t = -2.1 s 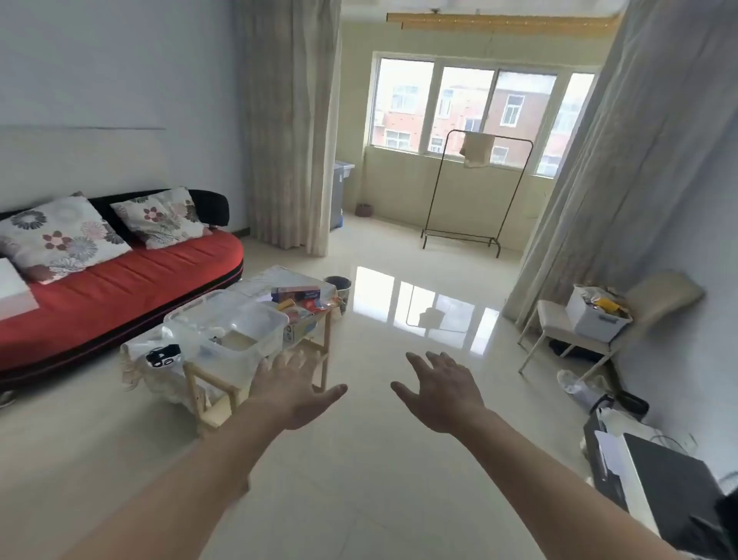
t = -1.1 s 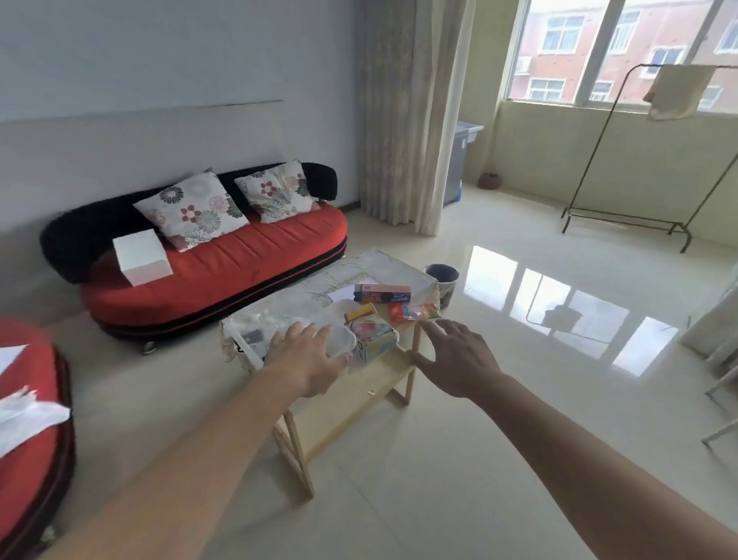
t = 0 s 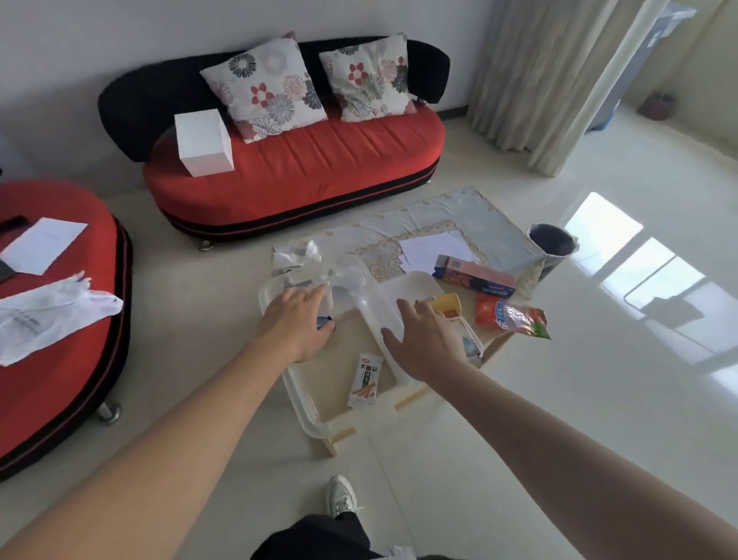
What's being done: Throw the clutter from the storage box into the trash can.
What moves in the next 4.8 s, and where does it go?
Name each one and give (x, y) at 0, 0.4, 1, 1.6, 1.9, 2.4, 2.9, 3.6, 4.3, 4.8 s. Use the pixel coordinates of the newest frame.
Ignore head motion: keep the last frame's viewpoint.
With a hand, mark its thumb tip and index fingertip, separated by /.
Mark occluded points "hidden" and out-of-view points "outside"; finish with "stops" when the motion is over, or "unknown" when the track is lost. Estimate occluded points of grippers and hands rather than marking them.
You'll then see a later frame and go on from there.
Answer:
small dark blue wrapper: (324, 322) (324, 322) (324, 322) (330, 322) (328, 322) (325, 307) (348, 261) (609, 266) outside outside
white snack packet: (366, 380) (366, 380) (366, 380) (359, 360) (355, 359) (353, 344) (395, 274) outside outside outside
left hand: (334, 316)/(322, 279) (333, 311)/(327, 284) (333, 332)/(333, 309) (319, 338)/(332, 321) (316, 333)/(327, 322) (319, 321)/(328, 306) (353, 275)/(358, 246) (611, 289)/(633, 248) outside outside
right hand: (385, 327)/(400, 306) (347, 327)/(369, 312) (352, 365)/(373, 345) (359, 381)/(364, 353) (354, 377)/(359, 349) (349, 358)/(357, 330) (383, 290)/(398, 250) (721, 323)/outside outside outside

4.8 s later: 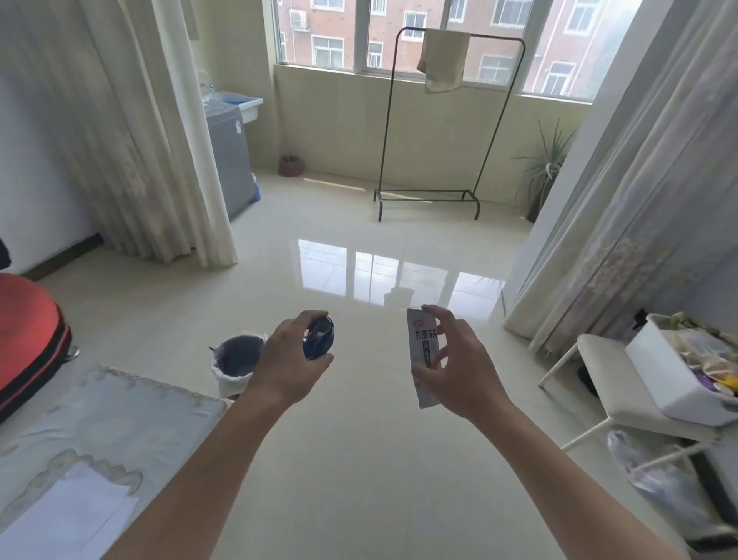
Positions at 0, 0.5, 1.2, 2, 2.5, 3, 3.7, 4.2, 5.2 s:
small dark blue wrapper: (318, 336) (283, 289) (236, 266) (218, 301) (227, 345) (232, 351) (232, 351) hidden hidden
white snack packet: (424, 353) (361, 292) (289, 264) (255, 307) (256, 348) (248, 366) (248, 366) (248, 366) hidden
left hand: (330, 355)/(328, 316) (292, 300)/(289, 272) (248, 268)/(235, 252) (224, 296)/(211, 288) (232, 338)/(218, 335) (237, 338)/(211, 338) (196, 273)/(166, 270) (150, 216)/(104, 220) (156, 363)/(99, 425)
right hand: (420, 364)/(422, 308) (359, 287)/(354, 250) (288, 247)/(275, 225) (239, 282)/(232, 271) (243, 323)/(232, 316) (239, 334)/(231, 322) (195, 264)/(186, 250) (159, 200)/(135, 188) (116, 311)/(52, 315)

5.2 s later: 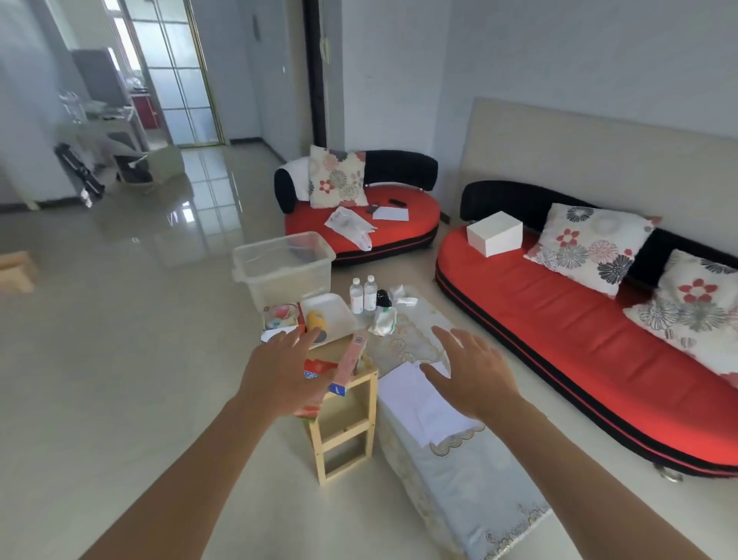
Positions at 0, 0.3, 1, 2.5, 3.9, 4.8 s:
red snack bag: (315, 383) (315, 383) (315, 383) (313, 368) (428, 362) outside
pink and blue cookie box: (348, 363) (348, 363) (348, 363) (363, 351) (522, 454) outside
left hand: (338, 365)/(319, 329) (289, 354)/(280, 319) (308, 366)/(298, 344) (322, 387)/(312, 356) (414, 394)/(442, 341) outside
right hand: (424, 359)/(437, 323) (359, 345)/(376, 314) (331, 346)/(346, 327) (347, 360)/(358, 333) (455, 457)/(502, 417) outside

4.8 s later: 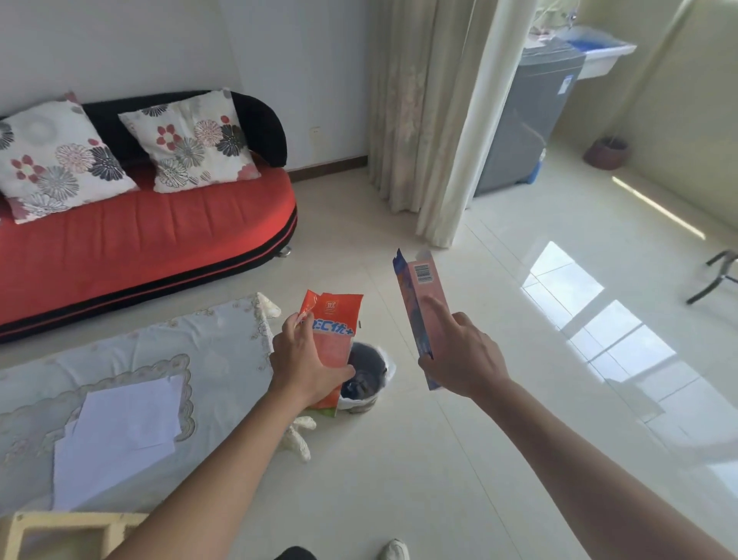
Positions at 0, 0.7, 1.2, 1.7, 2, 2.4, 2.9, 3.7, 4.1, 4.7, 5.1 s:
red snack bag: (331, 337) (328, 322) (331, 334) (342, 361) (346, 355) (351, 348) hidden hidden hidden hidden hidden
pink and blue cookie box: (422, 309) (383, 307) (377, 333) (379, 365) (379, 371) (346, 355) stops
left hand: (356, 363)/(308, 310) (345, 335)/(314, 308) (345, 344)/(319, 324) (356, 367)/(331, 353) (364, 355)/(338, 351) (355, 351)/(337, 338) (353, 312)/(334, 288) (306, 208)/(256, 174) (147, 308)/(19, 281) unknown
right hand: (428, 352)/(427, 298) (377, 316)/(381, 281) (370, 333)/(372, 307) (375, 359)/(373, 337) (370, 358)/(371, 344) (370, 349)/(375, 333) (367, 301)/(373, 279) (329, 183)/(325, 145) (187, 246)/(157, 185) unknown

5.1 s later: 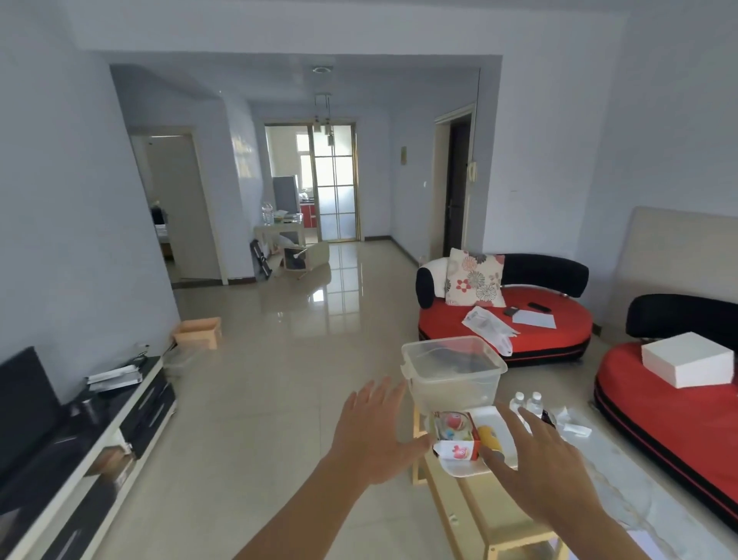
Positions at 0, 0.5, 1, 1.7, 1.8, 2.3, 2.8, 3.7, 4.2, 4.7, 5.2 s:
red and white toy box: (455, 435) (455, 435) (455, 435) (455, 435) (455, 435) (464, 441) (478, 417) (545, 406) (590, 491) outside outside
yellow can: (489, 440) (489, 440) (489, 440) (489, 440) (489, 440) (489, 439) (515, 414) (624, 417) (676, 543) outside hidden
left hand: (434, 431)/(406, 373) (458, 408)/(437, 371) (483, 373)/(466, 347) (475, 417)/(463, 393) (472, 422)/(462, 396) (469, 437)/(468, 407) (487, 415)/(479, 383) (548, 414)/(552, 365) (573, 491)/(611, 440) outside outside
right hand: (481, 439)/(500, 395) (500, 412)/(517, 387) (510, 373)/(522, 356) (493, 427)/(506, 410) (487, 433)/(500, 416) (484, 450)/(496, 430) (507, 427)/(521, 403) (610, 433)/(640, 406) (645, 559)/(713, 547) outside unknown

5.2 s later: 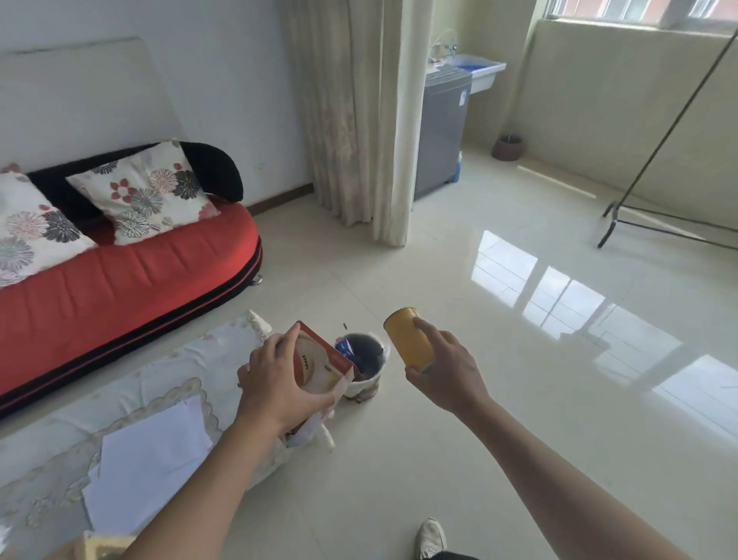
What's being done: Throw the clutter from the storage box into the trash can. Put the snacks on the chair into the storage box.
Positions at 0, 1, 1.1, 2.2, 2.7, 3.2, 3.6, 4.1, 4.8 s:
red and white toy box: (315, 372) (344, 296) (343, 293) (355, 345) (356, 363) (356, 363) (356, 363) (356, 363) hidden
yellow can: (409, 338) (402, 276) (396, 273) (380, 325) (362, 345) stops
left hand: (345, 389)/(294, 319) (366, 280)/(326, 254) (363, 277)/(325, 251) (366, 326)/(340, 311) (364, 349)/(337, 331) (357, 323)/(333, 310) (352, 267)/(330, 256) (381, 172)/(361, 159) (497, 211)/(494, 186)
right hand: (410, 367)/(415, 317) (404, 276)/(404, 245) (396, 271)/(396, 243) (375, 315)/(374, 298) (364, 335)/(368, 320) (363, 316)/(366, 302) (359, 254)/(362, 239) (394, 168)/(404, 151) (535, 218)/(564, 211)

